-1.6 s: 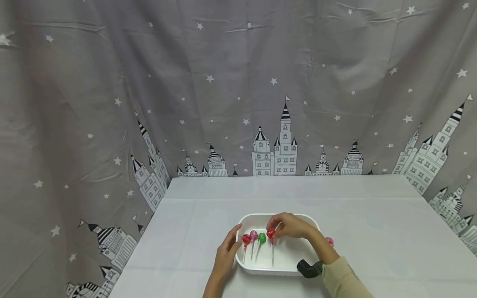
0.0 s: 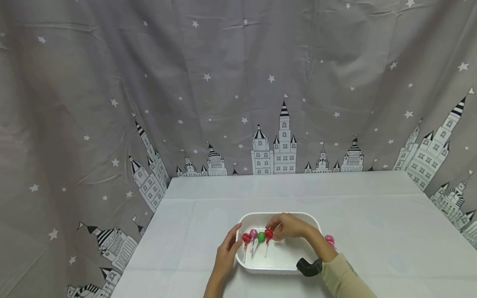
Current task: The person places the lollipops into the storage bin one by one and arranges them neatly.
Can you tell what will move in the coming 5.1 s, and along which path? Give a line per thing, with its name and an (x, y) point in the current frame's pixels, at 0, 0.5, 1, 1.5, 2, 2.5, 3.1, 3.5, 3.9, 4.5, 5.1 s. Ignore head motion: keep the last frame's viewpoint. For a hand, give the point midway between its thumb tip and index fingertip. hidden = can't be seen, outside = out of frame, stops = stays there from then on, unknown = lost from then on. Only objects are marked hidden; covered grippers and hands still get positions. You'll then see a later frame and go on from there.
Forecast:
pink lollipop: (329, 240) (329, 240) (329, 240) (329, 240) (329, 240) (330, 241) (332, 240) (334, 236) (330, 229) (293, 226) (278, 236)
right hand: (261, 234) (265, 232) (274, 217) (310, 211) (319, 226) (317, 238) (318, 239) (321, 233) (317, 226) (281, 224) (266, 235)

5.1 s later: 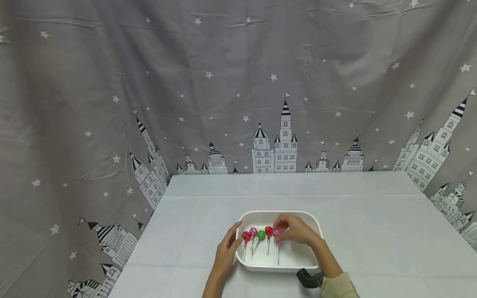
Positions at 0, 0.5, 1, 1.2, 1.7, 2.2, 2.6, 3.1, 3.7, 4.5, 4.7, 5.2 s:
right hand: (266, 234) (267, 238) (268, 238) (267, 237) (268, 235) (275, 230) (295, 220) (314, 217) (310, 230) (310, 239) stops

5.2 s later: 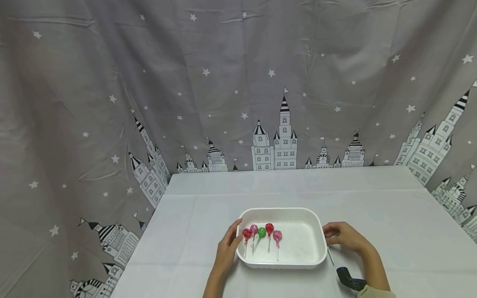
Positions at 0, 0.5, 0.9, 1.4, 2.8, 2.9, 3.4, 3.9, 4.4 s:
purple lollipop: (326, 237) (330, 235) (333, 227) (332, 223) (289, 221) (288, 222) (287, 227) stops
right hand: (312, 237) (318, 232) (322, 225) (321, 223) (278, 220) (276, 221) (275, 226) (275, 229) (275, 231)

